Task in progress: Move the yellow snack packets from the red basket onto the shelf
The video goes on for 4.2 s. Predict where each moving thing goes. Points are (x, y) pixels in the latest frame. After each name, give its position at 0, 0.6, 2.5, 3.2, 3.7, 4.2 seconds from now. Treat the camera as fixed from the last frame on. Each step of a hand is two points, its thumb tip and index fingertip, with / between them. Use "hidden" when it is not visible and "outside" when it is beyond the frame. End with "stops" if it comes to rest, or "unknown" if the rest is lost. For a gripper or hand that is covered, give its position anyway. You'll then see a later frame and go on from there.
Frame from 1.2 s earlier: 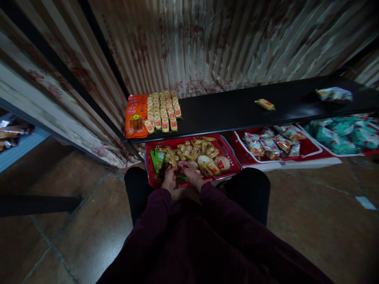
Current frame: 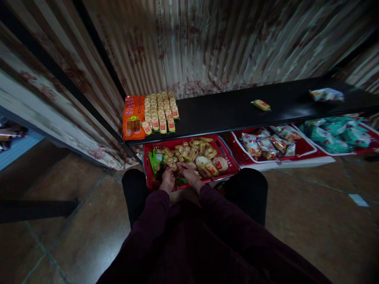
yellow snack packet with red label: hidden hidden (183, 159) (188, 150) (188, 129) (183, 119)
left hand: (174, 168)/(173, 165) (172, 168)/(171, 166) (180, 167)/(180, 161) (186, 159)/(186, 150) (185, 140)/(185, 132) (183, 129)/(183, 123)
right hand: (178, 166)/(176, 165) (179, 168)/(174, 166) (185, 162)/(182, 157) (191, 155)/(191, 150) (191, 135)/(191, 131) (186, 123)/(187, 120)

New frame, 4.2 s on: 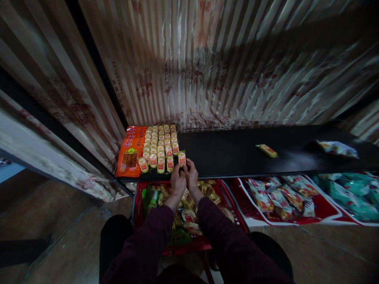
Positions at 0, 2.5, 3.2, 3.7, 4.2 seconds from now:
right hand: (185, 165)/(186, 159) (181, 160)/(180, 154) (185, 169)/(184, 162) (181, 216)/(176, 208) (191, 220)/(190, 211)

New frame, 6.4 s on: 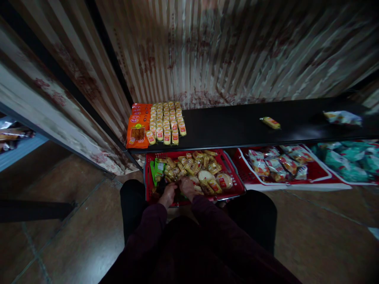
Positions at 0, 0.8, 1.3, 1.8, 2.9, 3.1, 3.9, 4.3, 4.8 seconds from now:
right hand: (180, 183)/(178, 182) (188, 178)/(185, 180) (180, 186)/(178, 180) (179, 185)/(177, 182) (185, 179)/(184, 171) (183, 179)/(183, 178) unknown

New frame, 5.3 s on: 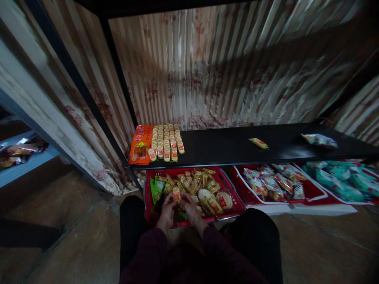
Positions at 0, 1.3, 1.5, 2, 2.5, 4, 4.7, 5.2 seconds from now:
left hand: (177, 202)/(174, 193) (176, 201)/(173, 195) (176, 201)/(173, 194) (177, 199)/(174, 193) (176, 197)/(172, 191) (175, 193)/(172, 185) (170, 192)/(171, 191) unknown
right hand: (180, 200)/(179, 195) (180, 200)/(179, 195) (180, 200)/(179, 194) (180, 199)/(179, 191) (179, 200)/(178, 191) (177, 194)/(176, 185) (175, 196)/(176, 186) (175, 193)/(174, 187)

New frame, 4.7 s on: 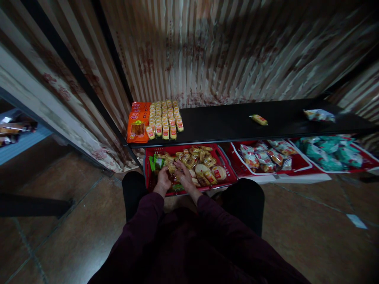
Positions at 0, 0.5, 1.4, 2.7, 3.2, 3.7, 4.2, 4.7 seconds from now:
yellow snack packet with red label: (172, 168) (171, 164) (170, 160) (159, 133) (160, 132) stops
right hand: (175, 170)/(175, 161) (175, 167)/(173, 162) (172, 164)/(172, 159) (162, 139)/(163, 134) (163, 140)/(162, 134) stops

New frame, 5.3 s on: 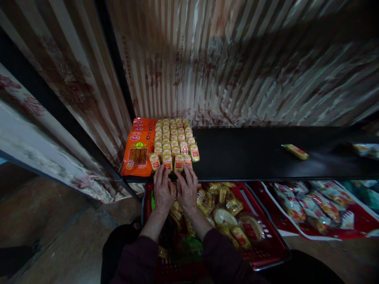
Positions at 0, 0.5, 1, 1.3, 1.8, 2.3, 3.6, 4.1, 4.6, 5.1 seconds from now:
left hand: (168, 181)/(170, 168) (167, 182)/(171, 169) (168, 179)/(172, 171) (167, 177)/(171, 170) (168, 177)/(172, 170) (169, 177)/(173, 170) (169, 179)/(173, 170) (170, 184)/(173, 176) (169, 184)/(171, 176) (166, 180)/(170, 173)
right hand: (180, 181)/(174, 171) (182, 180)/(177, 170) (181, 174)/(184, 161) (181, 171)/(183, 158) (183, 166)/(185, 154) (187, 172)/(186, 164) (189, 172)/(184, 167) (195, 186)/(188, 179) (207, 222)/(200, 216) (187, 213)/(180, 199)

